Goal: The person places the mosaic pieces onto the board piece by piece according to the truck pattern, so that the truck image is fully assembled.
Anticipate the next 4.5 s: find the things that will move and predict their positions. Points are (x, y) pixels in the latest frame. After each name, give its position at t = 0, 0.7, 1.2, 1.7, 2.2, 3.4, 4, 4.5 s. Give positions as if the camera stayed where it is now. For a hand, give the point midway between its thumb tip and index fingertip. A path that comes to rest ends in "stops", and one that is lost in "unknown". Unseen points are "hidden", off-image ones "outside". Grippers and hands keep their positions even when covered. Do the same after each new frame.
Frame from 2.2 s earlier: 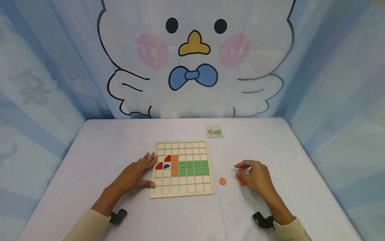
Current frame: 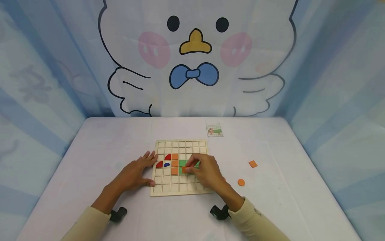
orange square tile: (185, 170) (170, 169) stops
right hand: (187, 168) (172, 167) (169, 168) (171, 168) (179, 164) (220, 156) (242, 156) (252, 161)

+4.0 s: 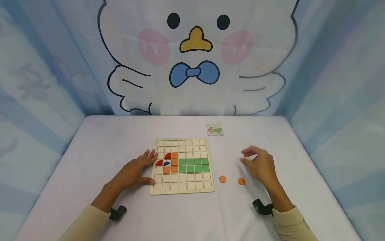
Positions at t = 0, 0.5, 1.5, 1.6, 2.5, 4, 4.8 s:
orange square tile: (253, 163) (253, 163) (253, 163) (253, 163) (237, 160) (200, 162) (174, 165)
right hand: (242, 155) (252, 160) (252, 163) (252, 163) (238, 158) (201, 160) (175, 163)

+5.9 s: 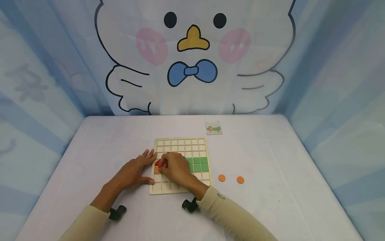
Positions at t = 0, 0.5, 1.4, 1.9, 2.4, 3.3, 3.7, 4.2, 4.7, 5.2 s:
orange round tile: (222, 178) (222, 178) (222, 178) (222, 178) (222, 178) (221, 179) (216, 175) (204, 173) (194, 172) (186, 174)
right hand: (162, 168) (168, 165) (191, 168) (206, 171) (220, 174) (221, 177) (216, 174) (205, 171) (195, 171) (187, 172)

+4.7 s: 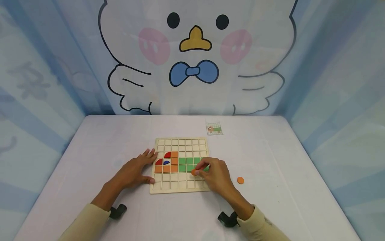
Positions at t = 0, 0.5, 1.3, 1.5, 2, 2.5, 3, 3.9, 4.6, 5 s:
orange round tile: (195, 172) (187, 174) (171, 174) (168, 175) (166, 177) stops
right hand: (196, 171) (188, 172) (171, 173) (169, 173) (167, 173) (168, 174) (169, 173) (191, 170) (213, 170) (225, 172)

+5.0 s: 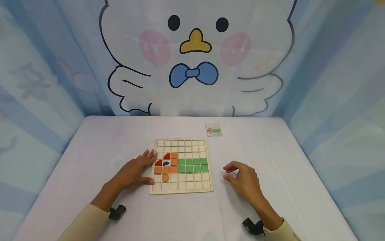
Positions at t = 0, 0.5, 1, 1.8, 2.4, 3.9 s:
orange round tile: hidden hidden (240, 180) (237, 181) (222, 177) (198, 177)
right hand: (224, 172) (235, 175) (238, 178) (236, 179) (223, 175) (199, 175)

